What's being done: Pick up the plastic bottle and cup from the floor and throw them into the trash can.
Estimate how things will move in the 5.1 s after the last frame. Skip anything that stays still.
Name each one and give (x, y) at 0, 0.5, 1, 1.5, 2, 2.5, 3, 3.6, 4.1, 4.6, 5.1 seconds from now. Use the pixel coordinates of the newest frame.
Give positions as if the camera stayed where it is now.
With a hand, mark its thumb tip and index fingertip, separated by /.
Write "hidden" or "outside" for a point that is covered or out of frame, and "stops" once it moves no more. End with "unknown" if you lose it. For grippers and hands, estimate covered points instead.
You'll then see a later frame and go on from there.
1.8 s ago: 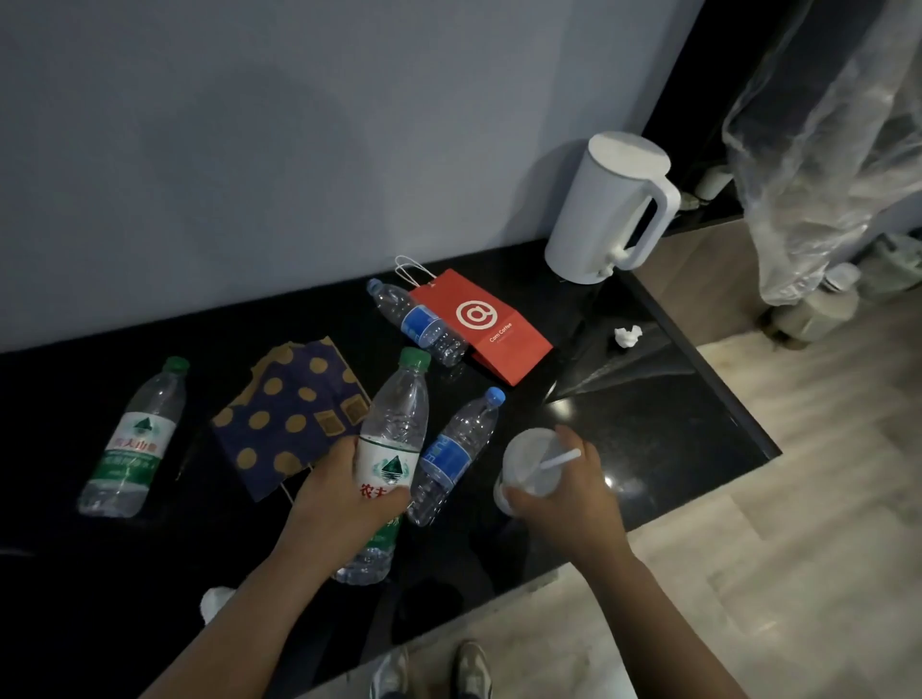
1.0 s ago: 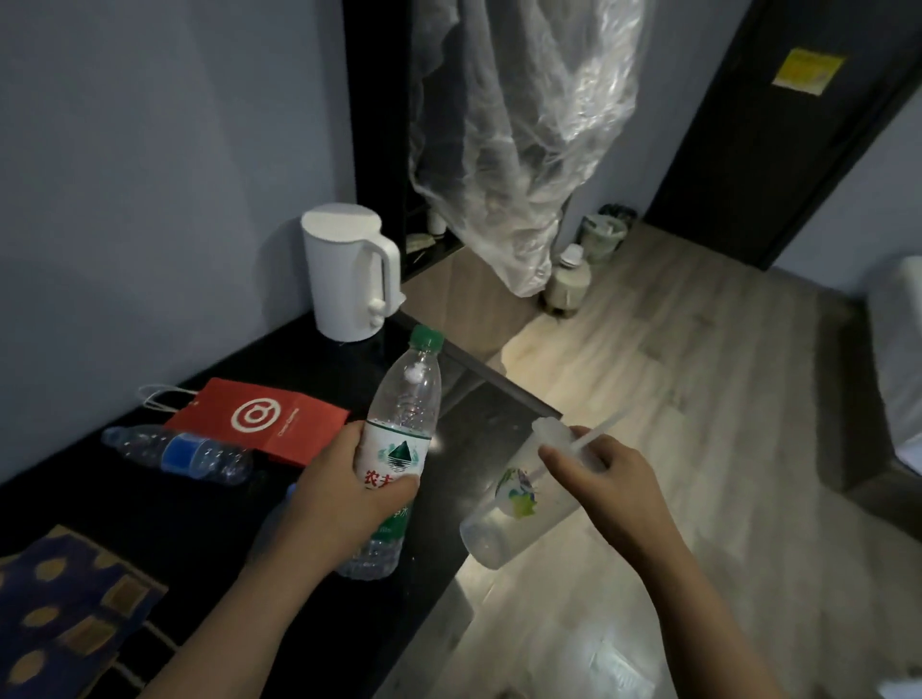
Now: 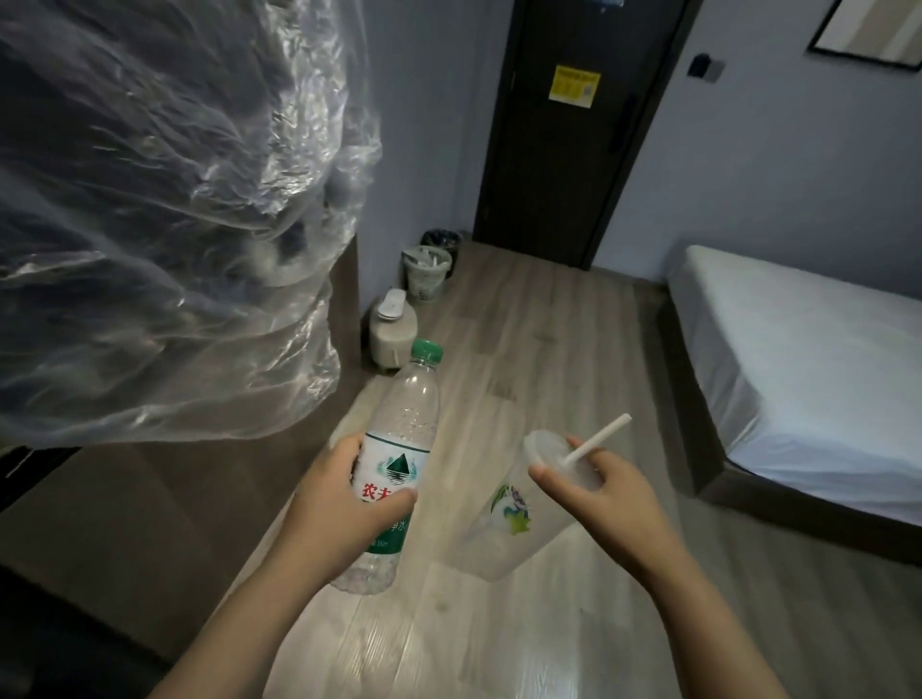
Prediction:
green-label plastic bottle: (392, 467) (504, 316) (553, 240) (540, 190) (552, 169) (529, 171) (504, 157) (490, 144) (458, 157) (454, 193) (450, 228)
clear plastic cup with straw: (516, 509) (591, 328) (626, 244) (598, 187) (599, 164) (572, 153) (544, 140) (523, 129) (487, 135) (474, 167) (470, 200)
left hand: (412, 493)/(389, 453) (516, 333)/(504, 308) (562, 253)/(554, 234) (548, 200)/(540, 186) (557, 177)/(552, 165) (536, 173)/(528, 170) (512, 156)/(501, 157) (495, 143)/(487, 143) (463, 154)/(453, 160) (459, 190)/(449, 196) (453, 225)/(444, 229)
right hand: (533, 466)/(549, 441) (601, 311)/(618, 303) (629, 236)/(639, 233) (598, 185)/(609, 183) (596, 162)/(601, 162) (571, 152)/(576, 151) (543, 138)/(549, 138) (520, 127)/(521, 127) (484, 134)/(486, 134) (472, 167)/(473, 167) (469, 201)/(468, 199)

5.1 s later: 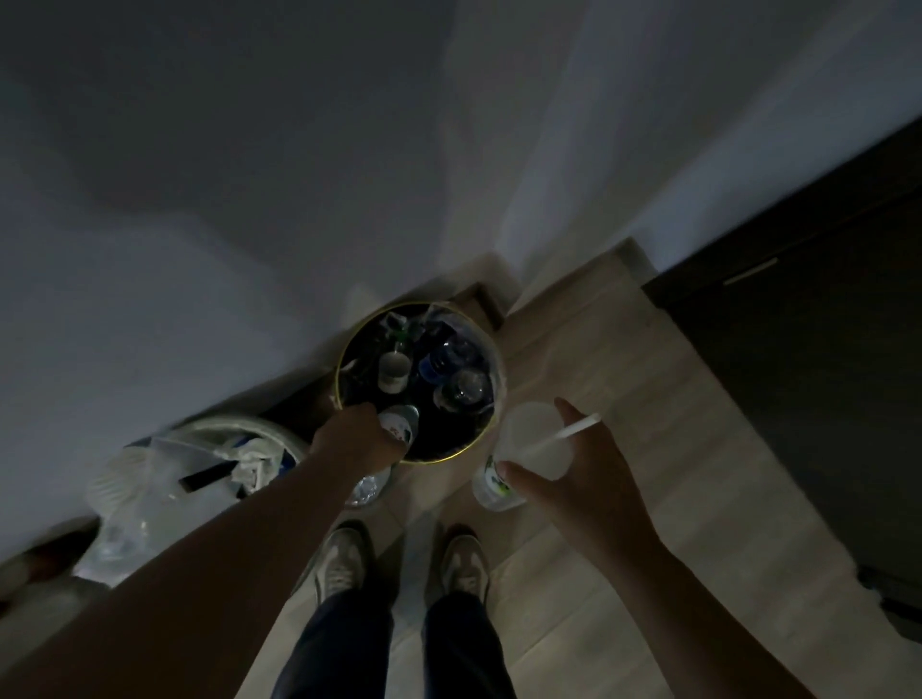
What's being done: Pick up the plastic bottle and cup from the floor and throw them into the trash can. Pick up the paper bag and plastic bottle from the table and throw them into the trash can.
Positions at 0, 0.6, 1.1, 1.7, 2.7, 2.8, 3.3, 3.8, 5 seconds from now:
clear plastic cup with straw: (520, 458) (460, 410) (369, 386) (369, 386) hidden hidden hidden hidden hidden
left hand: (403, 445)/(368, 420) (376, 455)/(360, 439) (331, 469)/(324, 435) unknown
right hand: (499, 469)/(550, 391) (438, 425)/(480, 368) (432, 442)/(444, 419) (190, 501)/(199, 284) unknown

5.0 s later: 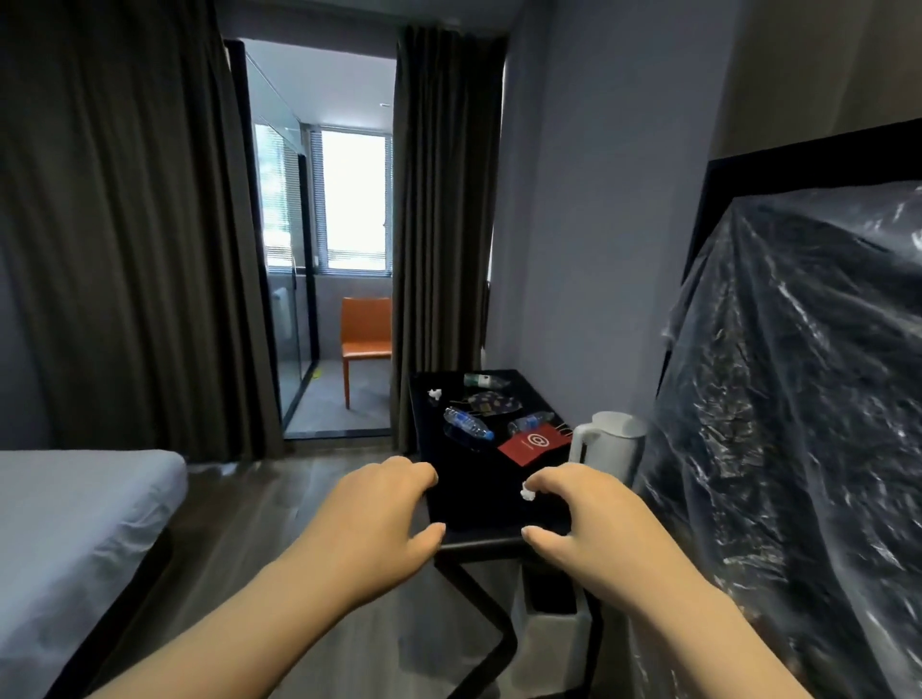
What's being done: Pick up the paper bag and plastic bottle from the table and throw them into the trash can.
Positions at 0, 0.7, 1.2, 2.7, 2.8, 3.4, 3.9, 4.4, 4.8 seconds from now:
crumpled white tissue: (435, 393) (435, 393) (435, 393) (435, 393) (435, 393) (435, 394) (438, 410) (471, 402) (481, 398)
left hand: (453, 513)/(449, 466) (396, 383)/(399, 366) (404, 361)/(408, 352) (416, 352)/(420, 351) (420, 353)/(424, 352) (432, 376)/(438, 376) (436, 391)/(442, 392) (466, 386)/(469, 385) (490, 394)/(493, 390)
right hand: (519, 521)/(513, 472) (432, 401)/(438, 383) (430, 375)/(436, 365) (438, 355)/(446, 353) (441, 353)/(449, 352) (449, 362)/(458, 362) (452, 369)/(461, 370) (472, 375)/(477, 372) (508, 399)/(526, 399)

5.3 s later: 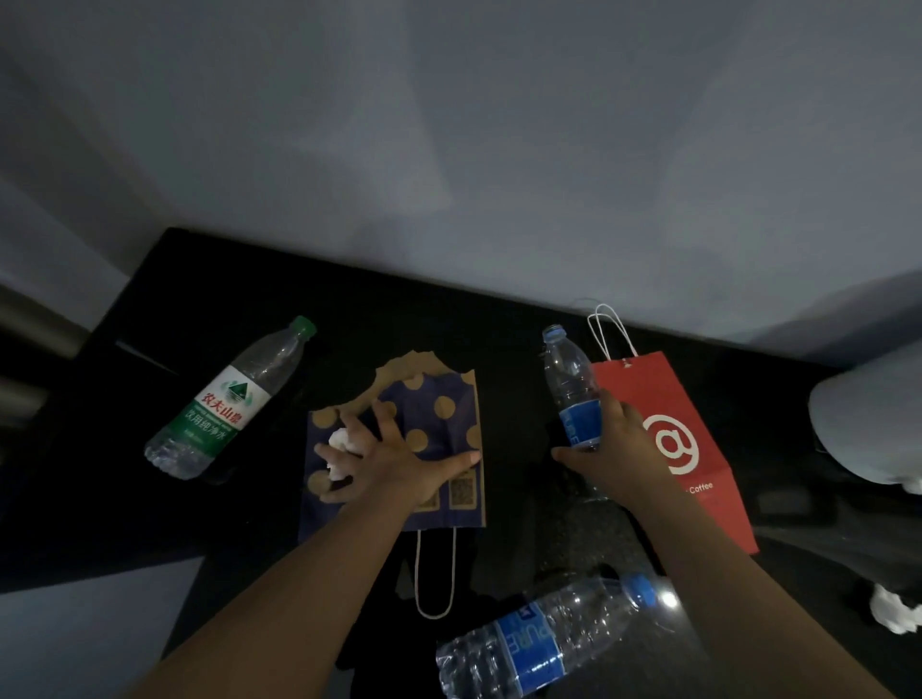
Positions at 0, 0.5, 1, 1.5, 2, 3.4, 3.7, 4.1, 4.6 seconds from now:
crumpled white tissue: (340, 451) (349, 453) (315, 447) hidden hidden hidden hidden hidden hidden
purple polka-dot paper bag: (396, 447) (401, 442) (394, 446) (374, 442) (386, 421) hidden hidden hidden hidden
uncapped blue-label plastic bottle: (579, 412) (572, 409) (546, 408) (538, 420) (614, 451) hidden hidden hidden hidden
left hand: (480, 453)/(380, 398) (483, 461)/(383, 398) (438, 472)/(357, 406) (369, 462)/(341, 418) (363, 442)/(358, 375) unknown
right hand: (555, 450)/(601, 386) (543, 452)/(600, 382) (527, 459)/(577, 384) (511, 474)/(570, 399) (530, 536)/(649, 454) unknown

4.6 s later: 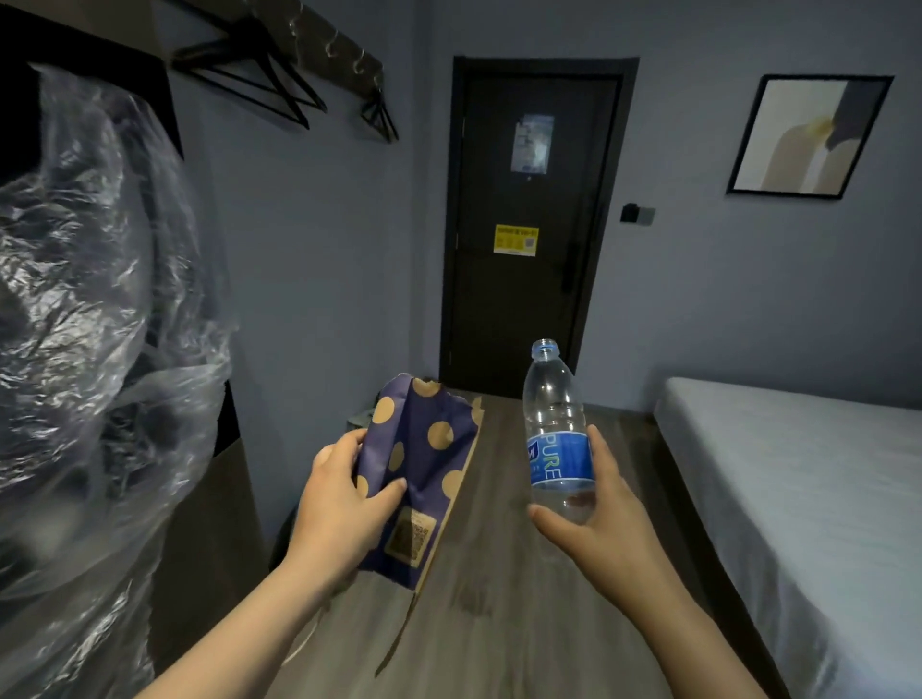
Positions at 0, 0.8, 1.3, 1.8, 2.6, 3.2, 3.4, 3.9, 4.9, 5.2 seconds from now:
purple polka-dot paper bag: (416, 477) (399, 348) (411, 320) (395, 318) (387, 326) (385, 376) (379, 395) (380, 409) stops
uncapped blue-label plastic bottle: (558, 447) (467, 325) (472, 296) (448, 295) (430, 304) (418, 343) (416, 359) (413, 372) (400, 370) (400, 370)
left hand: (406, 474)/(385, 433) (393, 342)/(382, 327) (408, 316)/(399, 305) (394, 313)/(386, 305) (389, 319)/(380, 316) (383, 368)/(375, 367) (382, 386)/(378, 387) (387, 399)/(384, 402) (384, 371)/(381, 374) (388, 340)/(384, 345)
right hand: (528, 506)/(594, 419) (457, 348)/(486, 312) (466, 310)/(483, 287) (444, 306)/(455, 289) (428, 312)/(431, 301) (419, 349)/(419, 343) (417, 365)/(419, 358) (414, 377)/(415, 371) (407, 363)/(406, 362) (406, 338)/(399, 338)

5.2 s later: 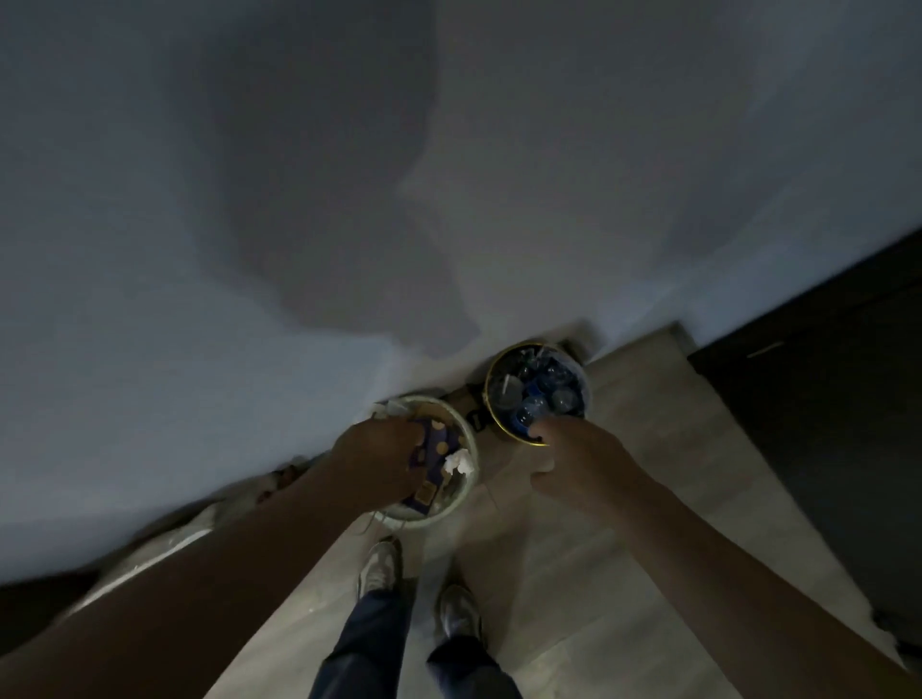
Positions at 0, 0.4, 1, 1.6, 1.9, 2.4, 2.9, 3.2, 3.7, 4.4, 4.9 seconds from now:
left hand: (426, 455)/(416, 440) (211, 622)/(196, 531) unknown
right hand: (528, 469)/(525, 420) (337, 562)/(303, 487) unknown

